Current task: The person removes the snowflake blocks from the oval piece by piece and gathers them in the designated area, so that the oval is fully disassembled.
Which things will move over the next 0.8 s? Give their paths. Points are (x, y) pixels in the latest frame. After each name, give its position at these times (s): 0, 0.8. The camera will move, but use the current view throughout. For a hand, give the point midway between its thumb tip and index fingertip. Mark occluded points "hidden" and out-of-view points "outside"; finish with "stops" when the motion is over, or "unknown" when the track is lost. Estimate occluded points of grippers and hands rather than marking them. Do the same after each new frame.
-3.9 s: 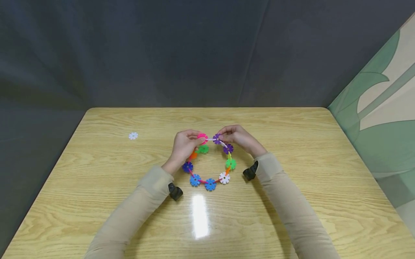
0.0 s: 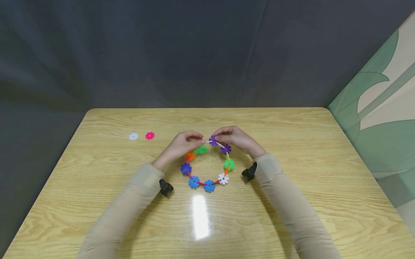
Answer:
left hand: (208, 139) (217, 145)

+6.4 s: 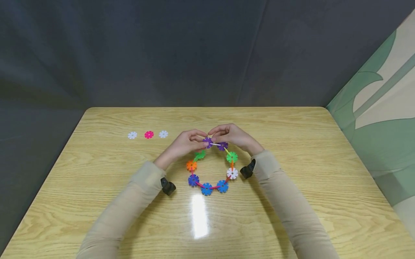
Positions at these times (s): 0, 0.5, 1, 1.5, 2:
purple snowflake block: (208, 142) (201, 140) (199, 138) (198, 139) (182, 132)
left hand: (212, 140) (207, 138) (205, 137) (205, 137) (187, 129)

